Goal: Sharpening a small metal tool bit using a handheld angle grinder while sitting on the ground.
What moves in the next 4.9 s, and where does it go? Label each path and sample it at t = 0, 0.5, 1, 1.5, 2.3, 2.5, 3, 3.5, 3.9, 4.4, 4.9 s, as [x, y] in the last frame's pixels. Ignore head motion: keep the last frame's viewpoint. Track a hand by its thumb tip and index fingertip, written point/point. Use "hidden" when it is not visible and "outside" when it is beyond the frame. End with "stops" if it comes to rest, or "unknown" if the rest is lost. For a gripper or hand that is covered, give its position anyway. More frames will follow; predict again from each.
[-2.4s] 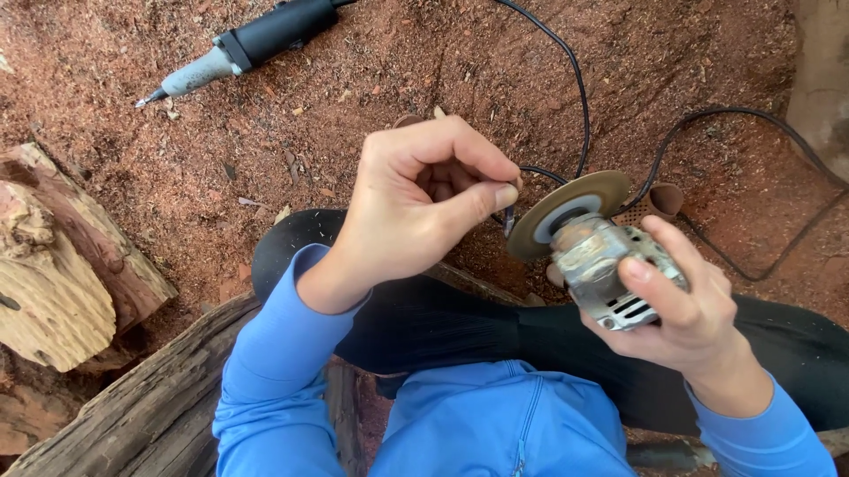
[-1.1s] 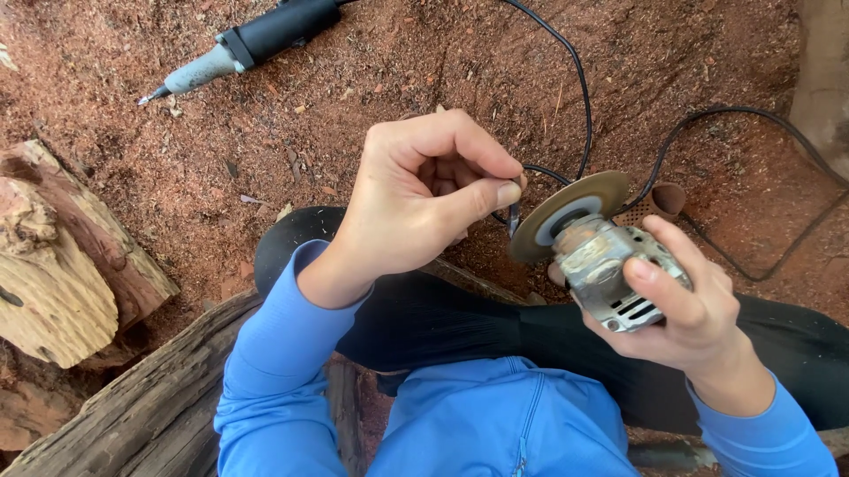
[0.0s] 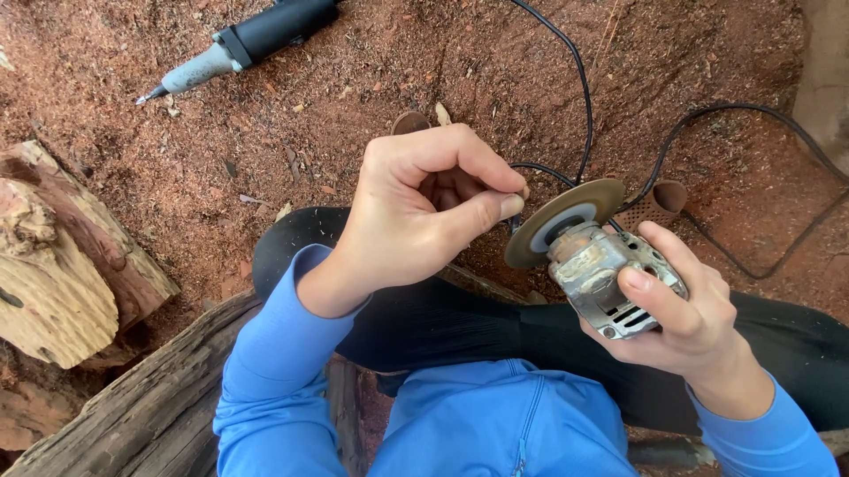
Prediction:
angle grinder: [596, 268] [595, 266] [644, 256] [597, 270] [610, 261] [628, 260] [592, 271] stops
left hand: [511, 205]/[508, 196] [513, 204]/[511, 198] [507, 197]/[498, 184] [505, 198]/[497, 185] [510, 212]/[506, 201] [501, 202]/[496, 189] [504, 200]/[494, 183] [507, 204]/[499, 192] [509, 209]/[501, 196] [510, 211]/[505, 197] [509, 209]/[506, 200]
right hand: [587, 295]/[632, 278] [587, 293]/[630, 272] [618, 289]/[693, 255] [588, 297]/[634, 279] [591, 289]/[655, 262] [603, 294]/[672, 258] [584, 296]/[632, 282] [584, 296]/[629, 275] stops

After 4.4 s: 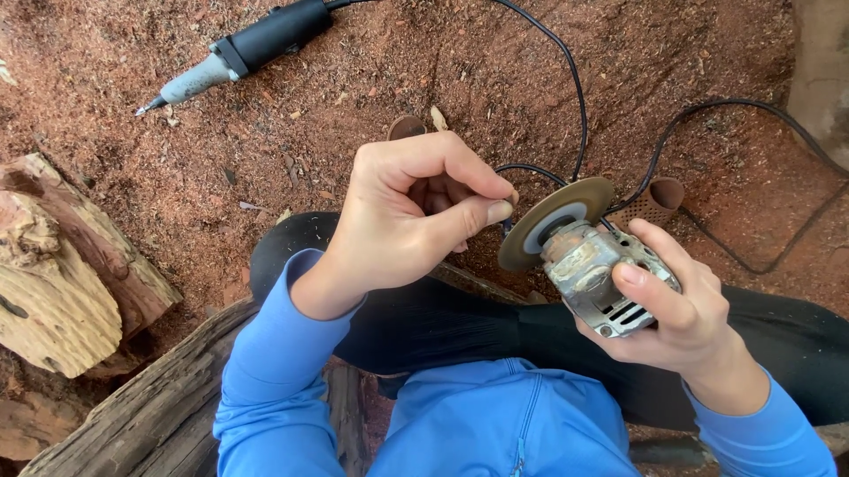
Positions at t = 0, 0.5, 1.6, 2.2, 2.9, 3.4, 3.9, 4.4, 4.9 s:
angle grinder: [588, 266] [588, 266] [591, 273] [630, 255] [654, 253] [650, 257] [634, 263] [603, 273] [588, 275]
small pointed metal tool bit: [507, 227] [506, 227] [505, 226] [500, 236] [495, 227] [495, 222] [495, 217] stops
left hand: [501, 212]/[496, 200] [501, 211]/[497, 203] [499, 205]/[490, 194] [495, 214]/[491, 197] [488, 194]/[485, 179] [491, 200]/[477, 165] [488, 192]/[477, 164] [485, 185]/[476, 161] [492, 185]/[480, 166]
right hand: [583, 295]/[624, 273] [584, 298]/[623, 273] [583, 298]/[626, 278] [607, 299]/[670, 256] [622, 295]/[715, 260] [621, 297]/[704, 259] [612, 300]/[682, 261] [591, 297]/[646, 280] [582, 302]/[624, 286]

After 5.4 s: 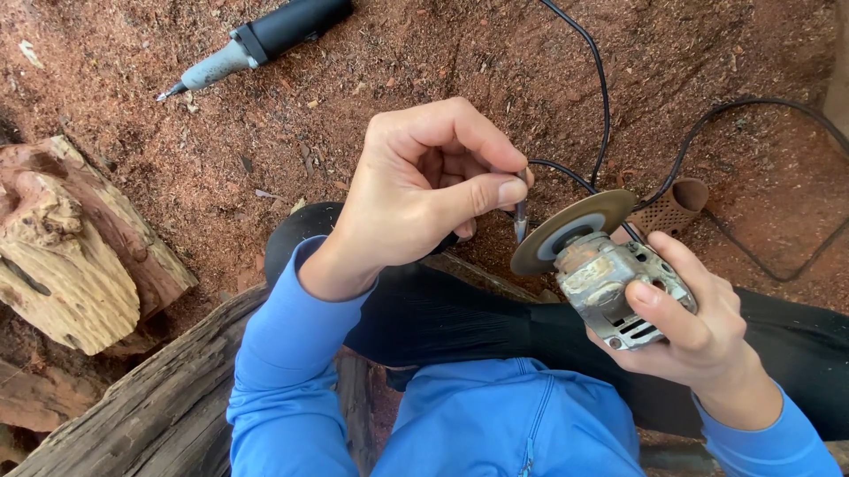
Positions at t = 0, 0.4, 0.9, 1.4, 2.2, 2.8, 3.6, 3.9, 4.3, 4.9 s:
angle grinder: [602, 277] [601, 275] [603, 273] [603, 270] [606, 265] [596, 276] [618, 268] [607, 271] [609, 268] [603, 270]
small pointed metal tool bit: [520, 215] [523, 219] [527, 224] [528, 226] [525, 232] [520, 222] stops
left hand: [517, 189]/[508, 172] [522, 197]/[513, 181] [525, 206]/[521, 192] [526, 207]/[522, 195] [523, 213]/[522, 200] [516, 200]/[507, 187] [513, 198]/[505, 185] [516, 195]/[507, 181] [518, 203]/[511, 189] [521, 200]/[513, 187]
right hand: [592, 302]/[640, 289] [591, 302]/[639, 288] [592, 299]/[642, 285] [592, 296]/[639, 279] [596, 292]/[649, 274] [591, 305]/[632, 286] [602, 294]/[666, 280] [595, 299]/[649, 284] [594, 297]/[651, 279] [589, 296]/[642, 280]

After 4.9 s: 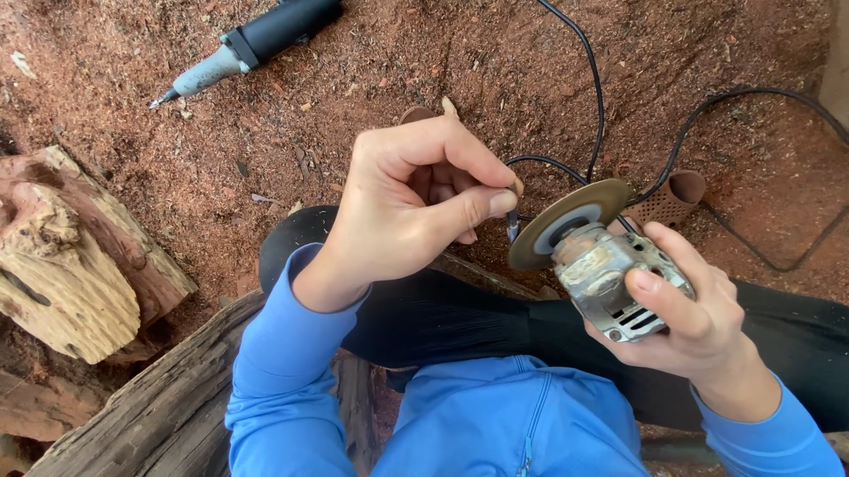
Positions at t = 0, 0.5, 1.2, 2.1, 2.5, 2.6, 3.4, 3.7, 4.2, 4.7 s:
angle grinder: [600, 268] [606, 266] [602, 262] [636, 228] [639, 240] [640, 241] [661, 239] [660, 239] [645, 245] [636, 245]
small pointed metal tool bit: [512, 223] [515, 229] [517, 226] [392, 97] [382, 157] [395, 176] [482, 236] [492, 242] [494, 249] [495, 240]
left hand: [509, 201]/[499, 189] [508, 213]/[502, 200] [508, 214]/[510, 204] [346, 133]/[342, 123] [400, 199]/[410, 183] [416, 213]/[423, 203] [482, 270]/[472, 257] [492, 279]/[482, 263] [493, 286]/[480, 271] [492, 281]/[481, 256]
right hand: [588, 293]/[638, 277] [593, 295]/[646, 275] [590, 291]/[643, 267] [566, 275]/[697, 202] [578, 281]/[703, 220] [579, 279]/[707, 231] [597, 273]/[730, 235] [595, 268]/[732, 236] [588, 279]/[719, 244] [583, 279]/[710, 247]

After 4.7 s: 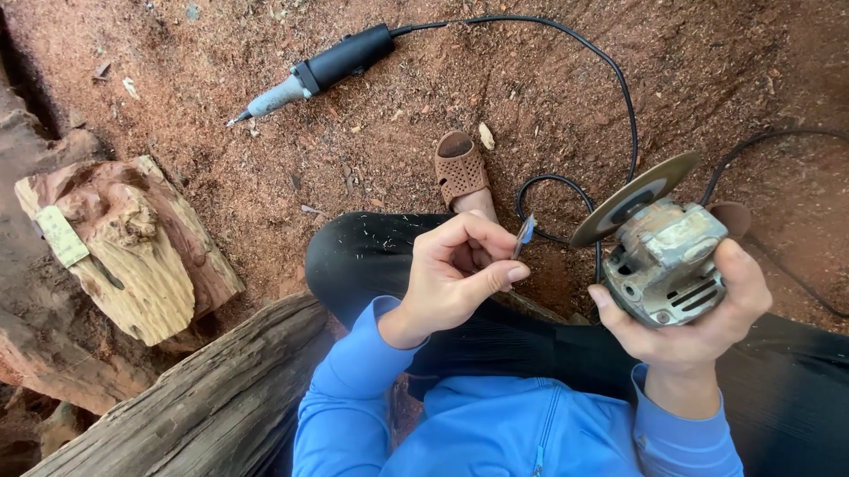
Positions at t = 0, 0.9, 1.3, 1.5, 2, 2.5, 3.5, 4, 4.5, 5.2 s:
angle grinder: [659, 248] [617, 258] [628, 255] [615, 256] [620, 254] [619, 256] [628, 254] [635, 249] [619, 250] [634, 249]
right hand: [608, 280]/[728, 248] [574, 298]/[669, 261] [583, 290]/[686, 258] [572, 296]/[671, 256] [573, 295]/[675, 255] [574, 296]/[675, 256] [582, 293]/[686, 260] [589, 290]/[698, 251] [574, 294]/[674, 251] [587, 287]/[696, 254]

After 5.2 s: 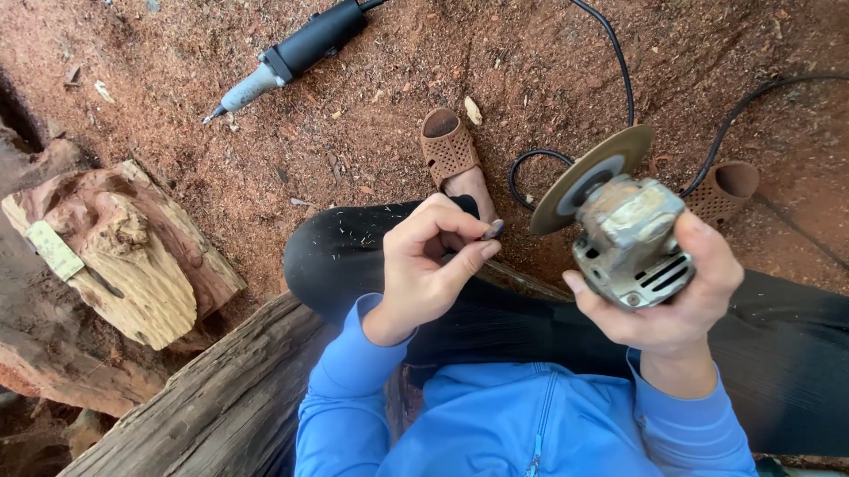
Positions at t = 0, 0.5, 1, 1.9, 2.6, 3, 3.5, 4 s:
angle grinder: [625, 227] [640, 222] [612, 227] [603, 227] [625, 222] [615, 223] [584, 227] [592, 223]
small pointed metal tool bit: [492, 231] [494, 216] [497, 217] [498, 223] [490, 209] [491, 211] stops
right hand: [579, 269]/[691, 229] [586, 264]/[703, 221] [570, 273]/[667, 226] [564, 275]/[660, 222] [582, 265]/[686, 223] [571, 270]/[671, 224] [559, 265]/[630, 227] [562, 270]/[635, 216]

